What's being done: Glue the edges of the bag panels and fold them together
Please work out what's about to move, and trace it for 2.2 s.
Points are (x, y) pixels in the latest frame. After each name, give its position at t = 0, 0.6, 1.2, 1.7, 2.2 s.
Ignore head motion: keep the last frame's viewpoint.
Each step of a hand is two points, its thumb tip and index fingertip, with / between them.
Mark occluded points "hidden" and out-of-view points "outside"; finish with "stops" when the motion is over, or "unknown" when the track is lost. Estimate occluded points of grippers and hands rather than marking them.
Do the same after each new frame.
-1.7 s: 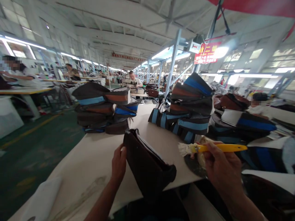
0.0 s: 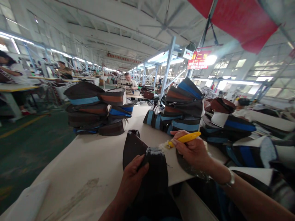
yellow-handled glue brush: (180, 140) (168, 142) (164, 144) (156, 157) (167, 141)
left hand: (149, 165)/(150, 156) (152, 166)/(157, 159) (157, 169)/(161, 163) (128, 170)/(128, 166) (137, 163)/(140, 159)
right hand: (170, 143)/(171, 149) (163, 142)/(165, 148) (162, 141)/(168, 145) (158, 149)/(161, 157) (168, 134)/(171, 142)

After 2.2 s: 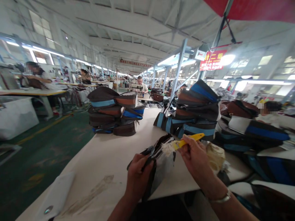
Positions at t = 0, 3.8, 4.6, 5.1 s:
yellow-handled glue brush: (182, 143) hidden (224, 158) (220, 160)
dark bag with white lining: (157, 165) (151, 114) stops
dark bag with brown and teal stripes: (126, 100) (132, 102) (150, 156) (158, 155)
left hand: (152, 162)/(154, 158) (147, 104)/(144, 107) unknown

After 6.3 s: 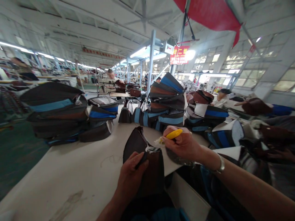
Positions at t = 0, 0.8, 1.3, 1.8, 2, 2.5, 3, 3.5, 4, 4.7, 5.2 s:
yellow-handled glue brush: (170, 136) (173, 138) (159, 140) (171, 140) (152, 152) (147, 150) (146, 139) (168, 132) (180, 142) (147, 146) (161, 143)
dark bag with brown and teal stripes: (144, 161) (143, 161) (144, 162) (143, 165) (138, 168) (137, 169) (139, 168) (134, 159) (125, 157) (131, 165) (131, 169)
left hand: (149, 160)/(150, 165) (152, 164)/(155, 159) (156, 168)/(159, 163) (130, 160)/(131, 155) (119, 163)/(115, 163) (123, 164)/(126, 157) (128, 158)/(130, 154) (112, 146)/(114, 145) (146, 174)/(131, 164) (135, 172)/(138, 172) (131, 173)/(134, 163)
right hand: (161, 140)/(164, 142) (165, 141)/(169, 145) (156, 144)/(161, 146) (169, 131)/(172, 137) (154, 146)/(156, 152) (150, 140)/(154, 148) (138, 142)/(137, 144) (162, 131)/(160, 135) (176, 140)/(176, 141) (144, 145)/(146, 152) (151, 147)/(152, 152)

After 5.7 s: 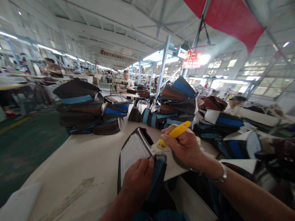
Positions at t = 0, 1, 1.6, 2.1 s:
yellow-handled glue brush: (171, 136) (172, 142) (154, 143) (154, 137)
dark bag with brown and teal stripes: (141, 163) (142, 162) (134, 168) (141, 168)
left hand: (151, 166)/(154, 161) (132, 152)/(130, 150) (134, 161)/(132, 153) (138, 149)/(136, 160)
right hand: (163, 138)/(168, 144) (171, 133)/(174, 141) (162, 136)/(162, 146) (150, 138)/(148, 139)

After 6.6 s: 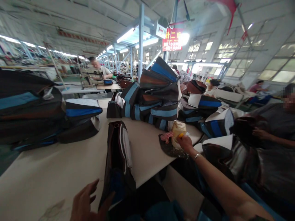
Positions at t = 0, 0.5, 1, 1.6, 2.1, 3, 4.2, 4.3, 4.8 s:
yellow-handled glue brush: (181, 136) (184, 141) (175, 142) (145, 147) (154, 148) (147, 142) (117, 165) (116, 165) (106, 156)
dark bag with blue and teal stripes: (119, 163) (121, 159) (125, 163) (126, 169) (125, 169) (128, 170) (113, 179) (114, 181) (111, 196)
left hand: (106, 193)/(94, 177) (118, 175)/(121, 161) (128, 169)/(130, 163) (132, 168)/(136, 157) (132, 170)/(137, 163) (139, 175)/(143, 167) (94, 180)/(86, 169) (93, 177)/(91, 169) (94, 172)/(98, 180)

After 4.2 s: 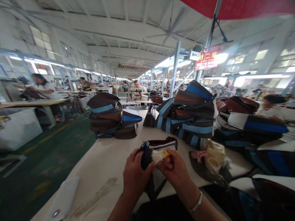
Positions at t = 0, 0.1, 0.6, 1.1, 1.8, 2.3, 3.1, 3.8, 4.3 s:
yellow-handled glue brush: (163, 155) (163, 154) (163, 143) (160, 146) (209, 150) (218, 157) (165, 150) (178, 152) (170, 157)
dark bag with blue and teal stripes: (158, 166) (158, 167) (159, 174) (160, 172) (149, 155) (148, 155) (146, 165) (146, 165) (151, 165)
left hand: (148, 161)/(143, 152) (147, 158)/(145, 153) (151, 153)/(151, 160) (150, 153)/(151, 159) (146, 156)/(139, 153) (170, 160)/(169, 157) (148, 176)/(148, 177) (152, 186)/(152, 175) (164, 182)/(168, 179)
right hand: (169, 148)/(171, 160) (170, 147)/(172, 157) (160, 143)/(159, 143) (161, 145)/(159, 146) (207, 145)/(209, 149) (216, 153)/(217, 157) (158, 152)/(161, 158) (170, 153)/(171, 157) (167, 158)/(174, 166)

